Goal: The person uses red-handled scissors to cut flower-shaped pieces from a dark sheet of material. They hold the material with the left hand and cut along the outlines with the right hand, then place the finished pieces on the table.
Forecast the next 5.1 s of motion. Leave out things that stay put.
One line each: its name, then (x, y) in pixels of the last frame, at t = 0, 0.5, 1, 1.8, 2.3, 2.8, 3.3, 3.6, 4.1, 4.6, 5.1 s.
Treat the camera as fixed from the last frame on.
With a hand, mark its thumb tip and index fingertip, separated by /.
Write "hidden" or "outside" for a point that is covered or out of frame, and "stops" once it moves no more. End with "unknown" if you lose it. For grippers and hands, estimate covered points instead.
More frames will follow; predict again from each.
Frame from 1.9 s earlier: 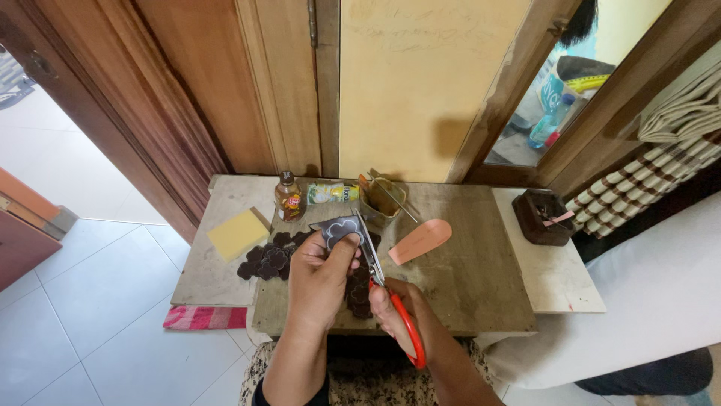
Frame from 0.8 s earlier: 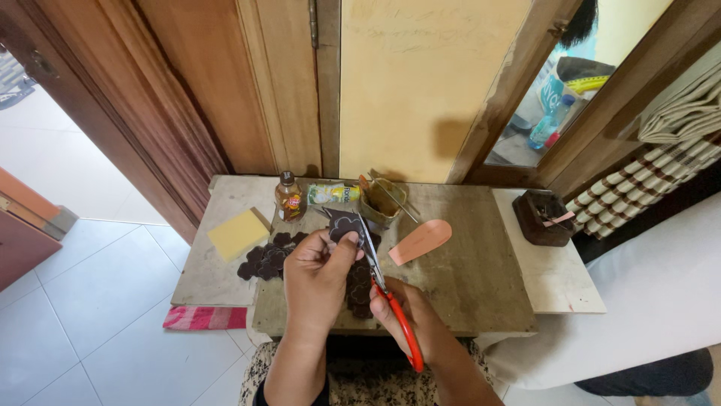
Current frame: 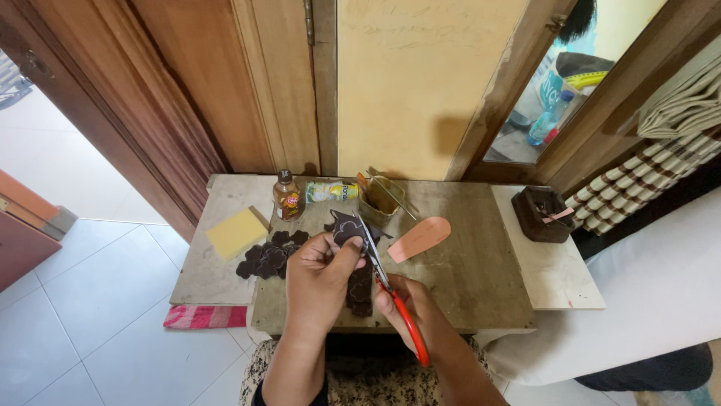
dark material piece with flower outline: (349, 231) (351, 233) (360, 236) (363, 237) (343, 238) (344, 239) (341, 237) (342, 234) (347, 226) (350, 231) (349, 234)
left hand: (356, 241)/(360, 246) (358, 243)/(357, 242) (366, 241)/(363, 240) (363, 235)/(367, 234) (350, 233)/(352, 234) (355, 239)/(349, 234) (352, 240)/(347, 232) (349, 240)/(347, 227) (355, 234)/(361, 236) (357, 239)/(362, 241) (358, 243)/(362, 244)

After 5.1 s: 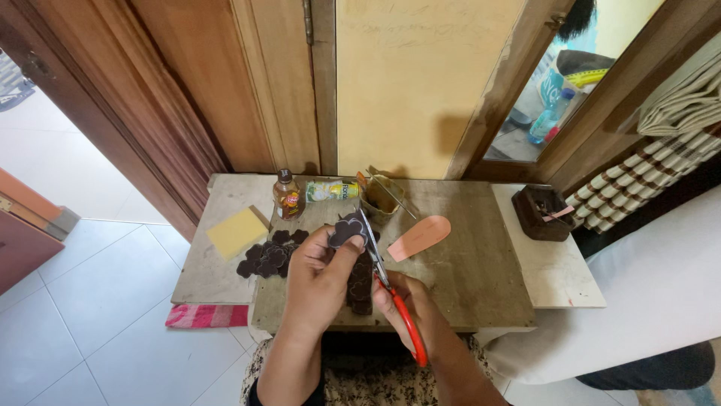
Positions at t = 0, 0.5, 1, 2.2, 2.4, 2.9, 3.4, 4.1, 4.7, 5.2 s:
red-handled scissors: (386, 285) (385, 287) (384, 291) (388, 281) (389, 268) (388, 253) (389, 250) (388, 267) (389, 274) (384, 270)
dark material piece with flower outline: (348, 232) (343, 228) (341, 234) (352, 222) (358, 215) (346, 172) (347, 190) (347, 214) stops
left hand: (358, 242)/(361, 242) (351, 236)/(357, 239) (348, 239)/(352, 244) (356, 226)/(358, 228) (360, 221)/(363, 219) (352, 180)/(353, 184) (354, 192)/(359, 192) (353, 219)/(356, 221) (353, 228)/(354, 234) (350, 223)/(354, 225)
right hand: (375, 290)/(374, 298) (372, 294)/(372, 300) (371, 296)/(373, 306) (371, 296)/(371, 290) (375, 286)/(376, 283) (381, 268)/(374, 278) (379, 266)/(369, 265) (382, 284)/(375, 268) (372, 288)/(376, 284) (369, 280)/(369, 280)

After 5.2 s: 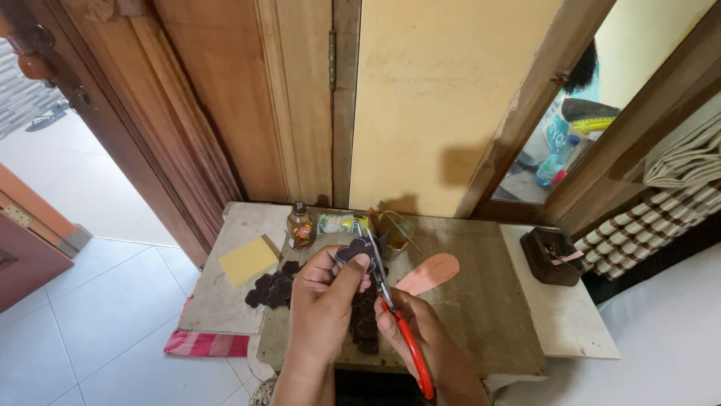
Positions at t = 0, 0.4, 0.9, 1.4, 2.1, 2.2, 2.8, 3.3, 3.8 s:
left hand: (362, 258)/(365, 261) (367, 263)/(366, 260) (362, 258)/(364, 255) (369, 257)/(368, 257) (362, 251)/(347, 227) (374, 250)/(372, 240) (359, 251)/(363, 250) (358, 249)/(353, 244) (362, 254)/(357, 245)
right hand: (377, 317)/(377, 317) (384, 317)/(381, 307) (382, 315)/(377, 298) (382, 303)/(375, 309) (382, 301)/(373, 314) (384, 297)/(376, 312) (376, 306)/(379, 322) (376, 306)/(371, 313) (379, 304)/(380, 321)

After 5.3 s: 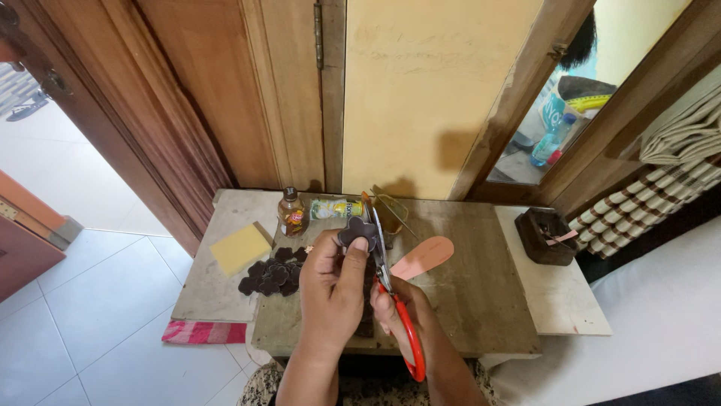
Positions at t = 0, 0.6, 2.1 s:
red-handled scissors: (390, 290) (381, 296) (390, 316)
dark material piece with flower outline: (357, 235) (348, 234) (293, 223)
left hand: (361, 243)/(365, 247) (350, 240)/(353, 245) (296, 229)/(295, 227)
right hand: (380, 295)/(373, 306) (367, 305)/(367, 307) (400, 331)/(380, 336)

